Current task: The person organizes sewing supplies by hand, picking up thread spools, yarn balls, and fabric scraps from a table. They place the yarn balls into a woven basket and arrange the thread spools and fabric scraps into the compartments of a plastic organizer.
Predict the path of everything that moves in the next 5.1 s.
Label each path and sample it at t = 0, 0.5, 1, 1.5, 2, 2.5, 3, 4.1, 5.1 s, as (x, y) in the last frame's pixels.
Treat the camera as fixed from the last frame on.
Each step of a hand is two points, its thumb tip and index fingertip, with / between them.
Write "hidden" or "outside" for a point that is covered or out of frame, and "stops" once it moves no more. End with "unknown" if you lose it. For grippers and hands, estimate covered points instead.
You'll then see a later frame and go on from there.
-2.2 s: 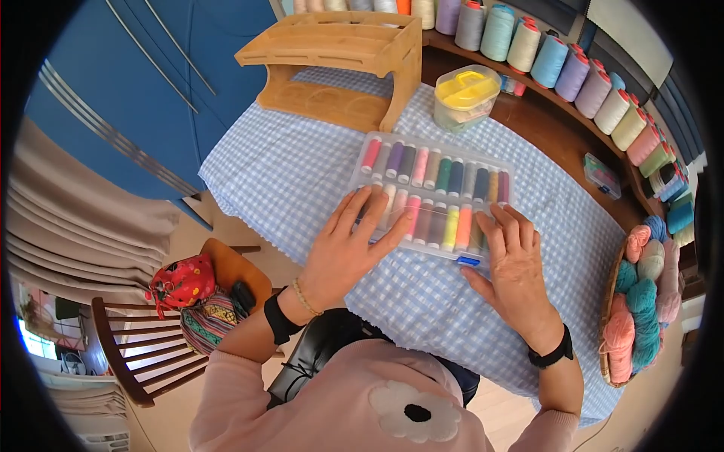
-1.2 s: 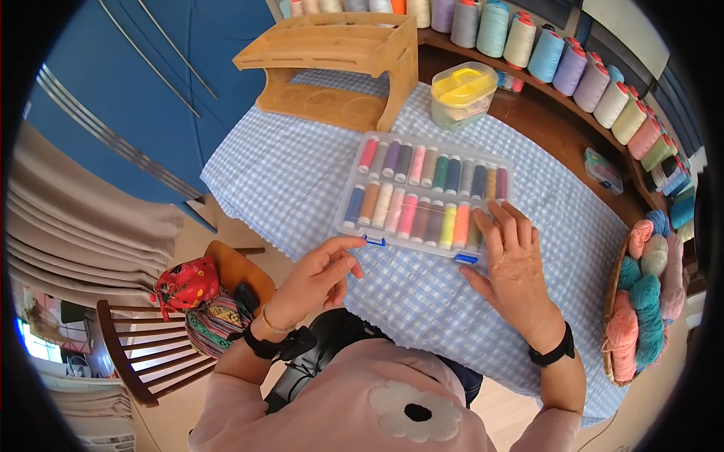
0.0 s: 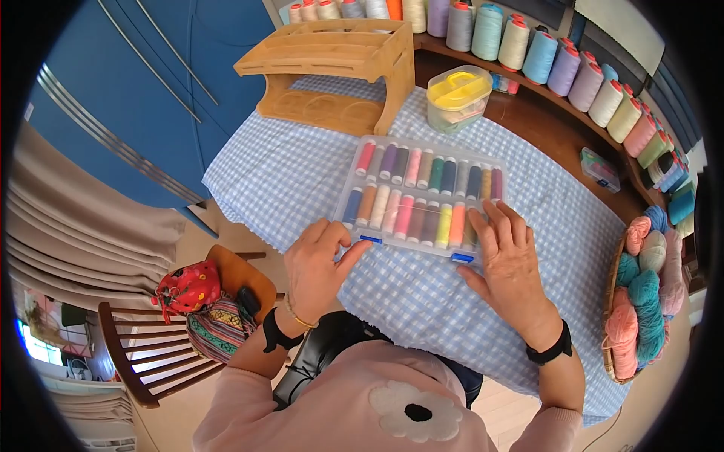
clear thread organizer box with blue latches: (424, 195) (424, 195) (425, 194) (425, 196) (423, 195) (410, 195) (324, 165) (326, 109) (321, 108)
left hand: (361, 249)/(346, 238) (370, 248)/(377, 205) (370, 241)/(377, 209) (371, 252)/(371, 200) (368, 238)/(335, 183) (341, 210)/(332, 178) (237, 171)/(256, 164) (267, 101)/(275, 109) (278, 106)/(277, 107)

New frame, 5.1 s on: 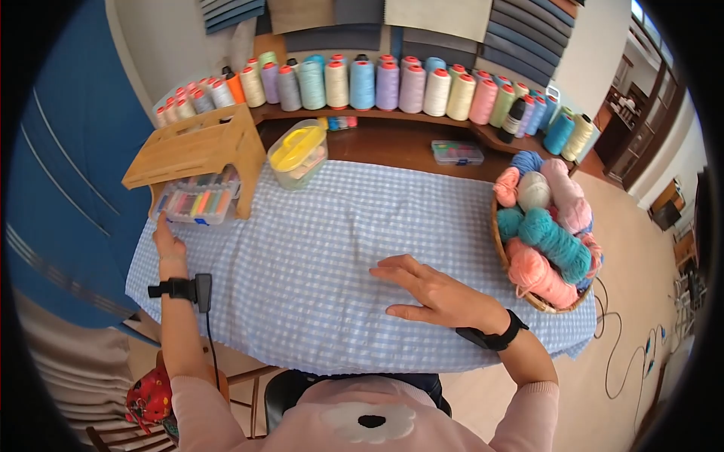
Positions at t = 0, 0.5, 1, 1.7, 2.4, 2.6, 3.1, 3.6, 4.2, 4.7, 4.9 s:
woven basket: (543, 243) (543, 243) (543, 243) (543, 242) (507, 228) (499, 231) (431, 283) (430, 271) stops
blue checkered tablecloth: (351, 260) (351, 260) (351, 260) (351, 260) (351, 260) (351, 260) (351, 260) (351, 260) (303, 267) (309, 260) (312, 260)
bunch of colorful yarn skeins: (546, 226) (546, 226) (546, 226) (541, 223) (496, 207) (490, 209) (429, 257) (428, 249) stops
left hand: (164, 209)/(165, 209) (217, 194)/(198, 160) (503, 262)/(475, 208) (521, 238)/(494, 219) (457, 226)/(452, 224) (443, 224)/(443, 223) (349, 288)/(350, 265) (320, 264)/(329, 257) (350, 172)/(353, 164) (359, 155)/(358, 151) (361, 152)/(362, 149)
right hand: (392, 313)/(378, 272) (562, 247)/(567, 197) (612, 269)/(609, 257) (600, 242)/(589, 233) (582, 225)/(577, 191) (573, 233)/(570, 195) (520, 302)/(529, 250) (557, 236)/(554, 224) (568, 209)/(568, 204) (568, 184)/(567, 184) (565, 183)/(564, 183)

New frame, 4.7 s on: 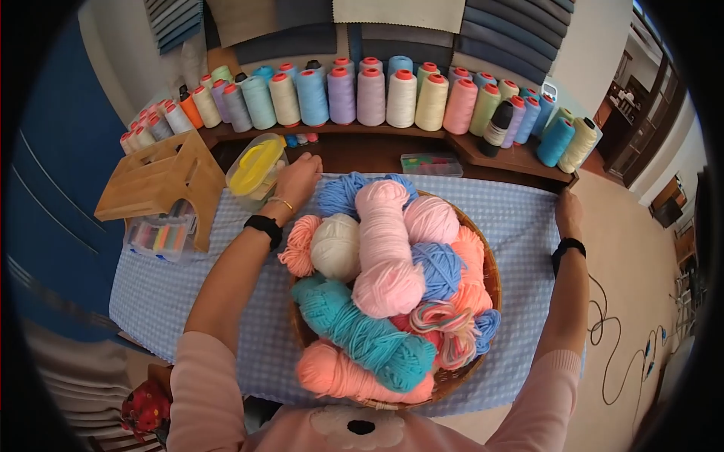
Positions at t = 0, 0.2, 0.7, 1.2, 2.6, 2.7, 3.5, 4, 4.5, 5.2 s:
left hand: (317, 177)/(315, 172) (319, 173)/(319, 170) (313, 173)/(325, 163) (353, 166)/(360, 157) (253, 323)/(251, 281) (252, 320)/(249, 278) (281, 239)/(279, 205) (291, 236)/(286, 202) (328, 191)/(339, 160) (330, 185)/(344, 160)
right hand: (565, 197)/(563, 197) (561, 196)/(561, 195) (521, 197)/(518, 186) (455, 197)/(442, 182) (557, 304)/(565, 284) (561, 302)/(570, 282) (541, 231)/(552, 215) (501, 201)/(505, 181) (444, 184)/(449, 164) (472, 192)/(457, 185)

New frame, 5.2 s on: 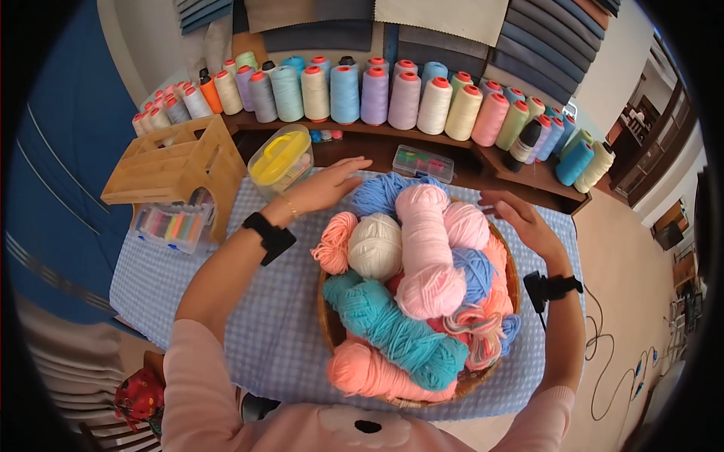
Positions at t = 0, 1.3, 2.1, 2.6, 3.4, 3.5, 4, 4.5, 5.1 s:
woven basket: (419, 303) (487, 314) (449, 320) (440, 324) (447, 349) (443, 374) (408, 402) (402, 330) (381, 195)
bunch of colorful yarn skeins: (416, 285) (416, 285) (456, 279) (451, 282) (456, 297) (459, 315) (435, 337) (371, 234) (264, 198)
left hand: (357, 186)/(372, 161) (333, 284)/(348, 255) (377, 356)/(417, 320) (384, 353)/(414, 311) (376, 380)/(403, 334) (371, 400)/(395, 360) (348, 417)/(351, 353) (330, 355)/(307, 242) (275, 250)/(286, 200)
right hand: (498, 206)/(483, 197) (573, 314)/(560, 299) (555, 315)/(547, 287) (528, 362)/(543, 303) (508, 388)/(549, 339) (518, 405)/(560, 355) (512, 451)/(564, 363) (558, 256)/(562, 213) (450, 68)/(449, 92)

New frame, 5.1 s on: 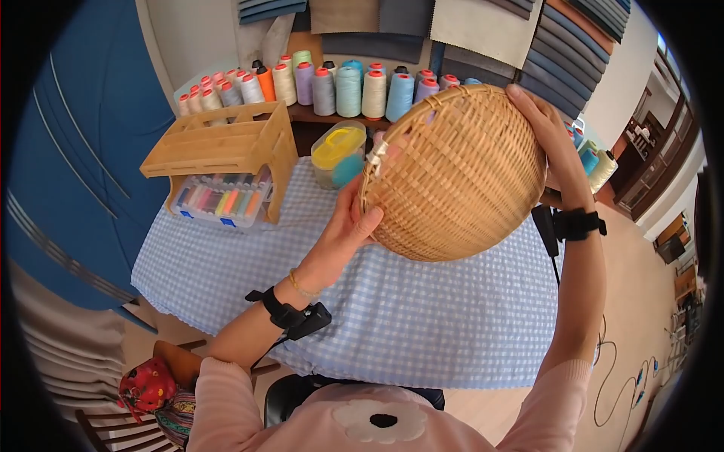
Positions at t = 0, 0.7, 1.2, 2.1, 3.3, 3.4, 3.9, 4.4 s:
woven basket: (455, 173) (452, 167) (462, 181) (508, 202) (619, 229) (621, 239) (583, 276) (571, 285)
bunch of colorful yarn skeins: (348, 172) (427, 202) stops
left hand: (378, 207)/(366, 177) (385, 215)/(375, 185) (395, 233)/(373, 183) (406, 277)/(420, 212) (438, 275)/(477, 231) (438, 275)/(481, 235) (435, 275)/(477, 235) (429, 265)/(455, 211)
right hand: (511, 87)/(500, 103) (499, 78)/(497, 107) (519, 99)/(510, 118) (589, 165)/(566, 162) (683, 271)/(675, 251) (677, 279)/(669, 267) (592, 297)/(612, 302) (548, 352)/(573, 344)

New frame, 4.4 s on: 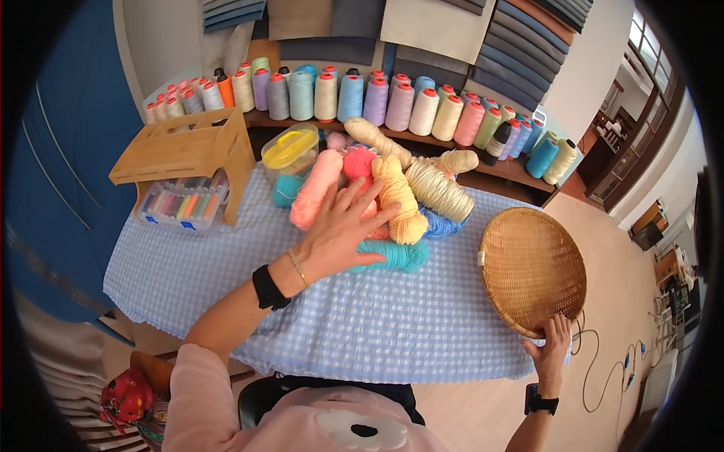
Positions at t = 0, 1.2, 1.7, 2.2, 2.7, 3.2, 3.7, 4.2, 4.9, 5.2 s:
woven basket: (533, 271) (528, 236) stops
lavender thread cone: (376, 102) (376, 102) (376, 102) (375, 105) (374, 120) (367, 133) (363, 134) (349, 147) stops
light blue thread cone: (351, 98) (351, 98) (350, 113) (348, 129) (347, 146) hidden hidden hidden (313, 159) (313, 159)
mauve, white and blue thread cones: (412, 110) (412, 110) (406, 113) (405, 120) (398, 148) (403, 161) (401, 174) (425, 189) stops
left hand: (379, 258)/(400, 203) (352, 187)/(371, 128) (373, 98)/(374, 64) (382, 102)/(381, 75) (371, 131)/(376, 105) (356, 152)/(357, 127) (356, 158)/(357, 136) (347, 164)/(343, 149) (338, 100)/(333, 71) (332, 101)/(333, 77)
right hand: (516, 341)/(543, 332) (395, 100)/(407, 75) (399, 102)/(410, 81) (395, 112)/(407, 92) (390, 159)/(395, 131) (395, 172)/(394, 135) (392, 187)/(403, 149) (413, 152)/(422, 127) (431, 106)/(434, 89) (427, 111)/(428, 94)

